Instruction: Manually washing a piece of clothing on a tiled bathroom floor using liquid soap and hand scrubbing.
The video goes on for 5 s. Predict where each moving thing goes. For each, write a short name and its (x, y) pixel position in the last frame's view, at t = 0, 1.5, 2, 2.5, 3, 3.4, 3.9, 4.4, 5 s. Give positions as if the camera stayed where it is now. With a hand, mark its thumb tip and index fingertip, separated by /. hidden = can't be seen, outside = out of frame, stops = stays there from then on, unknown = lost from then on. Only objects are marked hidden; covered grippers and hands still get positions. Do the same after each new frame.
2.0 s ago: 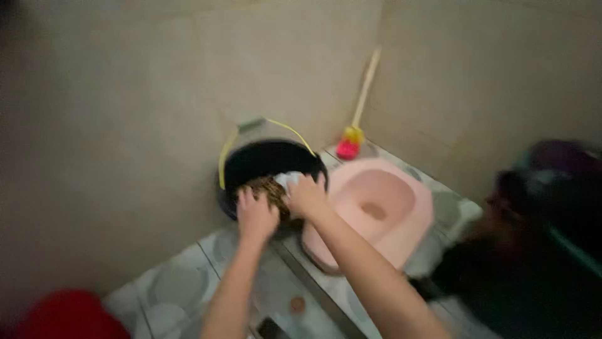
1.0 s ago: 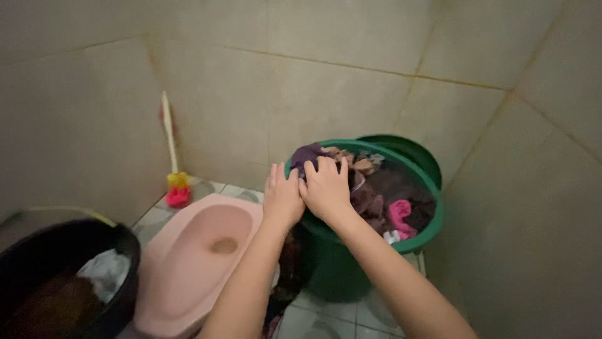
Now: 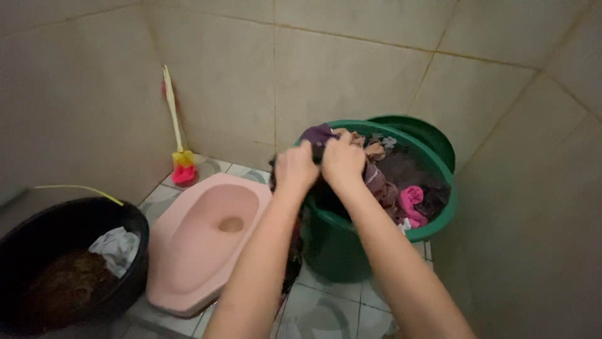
black and purple floral garment: (309, 179) (210, 197) (226, 191) (238, 201) (217, 210) (175, 217) (80, 306) outside outside
left hand: (310, 158)/(305, 152) (176, 198)/(172, 188) (211, 194)/(208, 183) (213, 176)/(211, 171) (147, 192)/(144, 188) (65, 221)/(80, 219) outside outside outside
right hand: (331, 152)/(336, 148) (267, 178)/(278, 173) (285, 173)/(292, 166) (233, 212)/(239, 183) (233, 208)/(252, 169) (219, 189)/(227, 183) (73, 251)/(80, 242) outside outside

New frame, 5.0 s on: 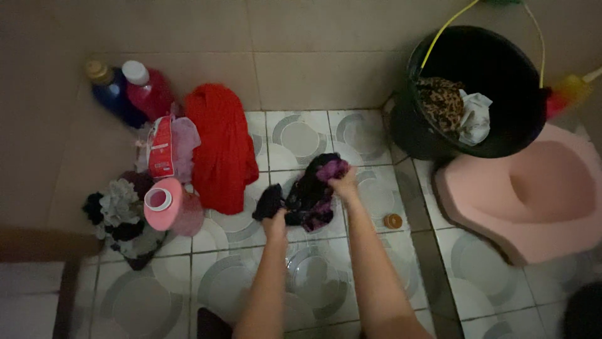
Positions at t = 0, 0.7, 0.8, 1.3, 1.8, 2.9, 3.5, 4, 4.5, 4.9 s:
black and purple floral garment: (309, 193) (311, 195) (311, 196) (310, 209) (309, 210) (310, 219) (310, 211) (312, 202) stops
left hand: (285, 206)/(273, 206) (283, 202)/(287, 202) (286, 206)/(281, 202) (292, 225)/(290, 233) (293, 215)/(282, 206) (284, 214)/(260, 204) (311, 222)/(302, 201) (312, 208)/(298, 185) (308, 200)/(303, 181) (306, 214)/(301, 194)
right hand: (328, 178)/(343, 164) (338, 179)/(337, 186) (339, 193)/(338, 205) (317, 217)/(331, 209) (315, 209)/(324, 213) (357, 213)/(358, 218) (317, 209)/(328, 194) (325, 191)/(333, 176) (316, 189)/(327, 172) (312, 202)/(320, 183)

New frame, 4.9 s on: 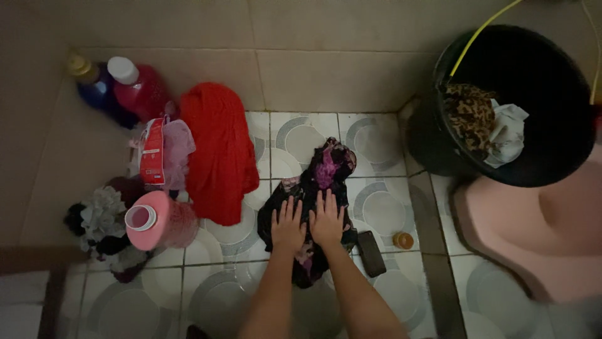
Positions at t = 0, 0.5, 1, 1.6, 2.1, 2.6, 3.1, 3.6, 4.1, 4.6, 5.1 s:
small gold bottle cap: (403, 241) (403, 241) (403, 241) (403, 241) (404, 246) (397, 244) (402, 243) (368, 223) (333, 213) (318, 213) (310, 218)
left hand: (304, 223)/(299, 200) (312, 224)/(307, 204) (314, 229)/(308, 208) (328, 231)/(325, 211) (355, 244)/(348, 224) (376, 252)/(372, 229) (375, 248)/(373, 226) (312, 235)/(303, 218) (309, 246)/(293, 222) (306, 243)/(296, 220) (304, 243)/(295, 221)
right hand: (311, 211)/(321, 189) (314, 215)/(326, 196) (317, 222)/(330, 201) (342, 225)/(359, 209) (399, 243)/(430, 245) (389, 243)/(418, 241) (395, 241)/(411, 238) (361, 223)/(375, 216) (325, 221)/(338, 203) (323, 222)/(318, 200) (315, 223)/(305, 208)

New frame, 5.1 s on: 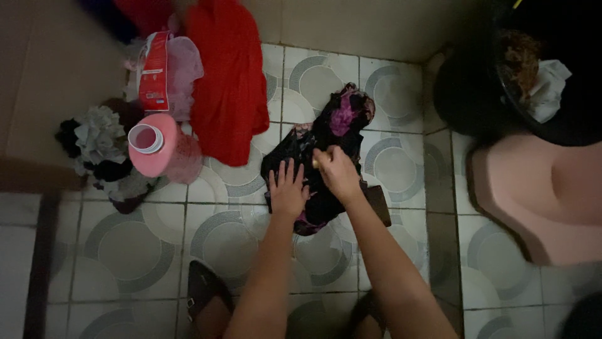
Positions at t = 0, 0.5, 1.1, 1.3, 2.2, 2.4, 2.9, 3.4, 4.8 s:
small gold bottle cap: (318, 161) (330, 155) (326, 160) (329, 159) (349, 150) (351, 160) (345, 158) (382, 165) (405, 173)
left hand: (307, 186)/(300, 164) (306, 186)/(301, 166) (305, 187)/(299, 166) (305, 186)/(299, 165) (307, 186)/(299, 165) (314, 184)/(304, 163) (319, 185)/(310, 163) (343, 190)/(339, 167) (332, 188)/(317, 163)
right hand: (323, 166)/(315, 149) (328, 166)/(326, 143) (331, 168)/(319, 149) (333, 167)/(320, 148) (346, 160)/(346, 139) (344, 167)/(348, 150) (336, 163)/(342, 149) (371, 162)/(382, 159) (372, 189)/(393, 192)

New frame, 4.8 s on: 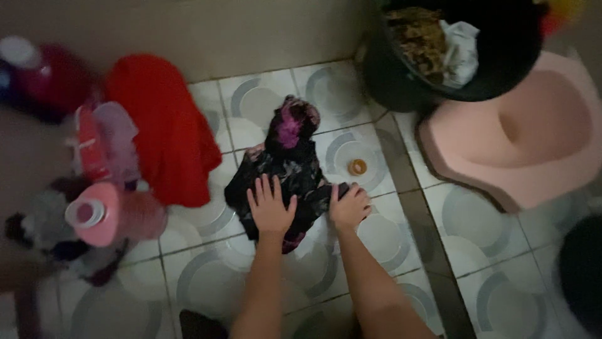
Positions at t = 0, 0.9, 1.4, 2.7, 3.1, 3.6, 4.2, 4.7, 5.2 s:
dark rectangular scrub brush: (342, 193) (286, 172) (273, 188) (294, 132) (268, 161) (261, 173) (274, 156) (306, 190) (303, 197)
left hand: (293, 196)/(273, 175) (286, 207)/(254, 184) (275, 205)/(258, 184) (276, 217)/(251, 196) (276, 214)/(251, 196) (279, 215)/(257, 194) (274, 199)/(250, 180) (282, 203)/(269, 180) (282, 208)/(276, 184)
right hand: (336, 185)/(358, 183) (258, 180)/(272, 161) (249, 199)/(259, 178) (272, 140)/(288, 128) (247, 180)/(257, 159) (235, 184)/(246, 160) (247, 168)/(261, 147) (282, 206)/(290, 181) (280, 217)/(288, 193)

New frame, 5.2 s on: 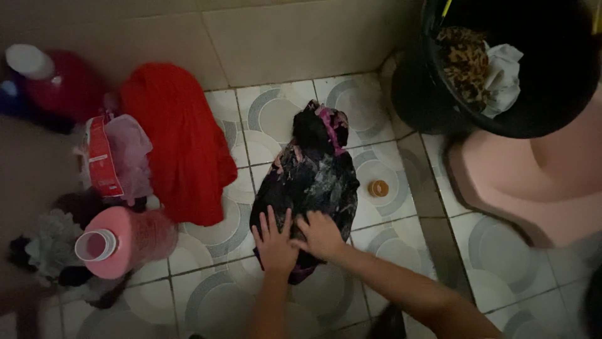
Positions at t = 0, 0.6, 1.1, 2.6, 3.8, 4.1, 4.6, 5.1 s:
dark rectangular scrub brush: (317, 224) (322, 222) (321, 217) (322, 169) (291, 185) (324, 158) (352, 177) (324, 199)
left hand: (295, 234)/(288, 209) (299, 229)/(293, 207) (298, 231)/(291, 206) (289, 244)/(280, 219) (288, 248)/(271, 219) (286, 247)/(272, 220) (295, 228)/(294, 205) (272, 251)/(268, 229)
right hand: (293, 244)/(300, 219) (296, 239)/(307, 218) (298, 222)/(314, 205) (295, 175)/(312, 159) (263, 196)/(275, 177) (298, 163)/(315, 150) (326, 179)/(345, 163) (299, 210)/(316, 201)

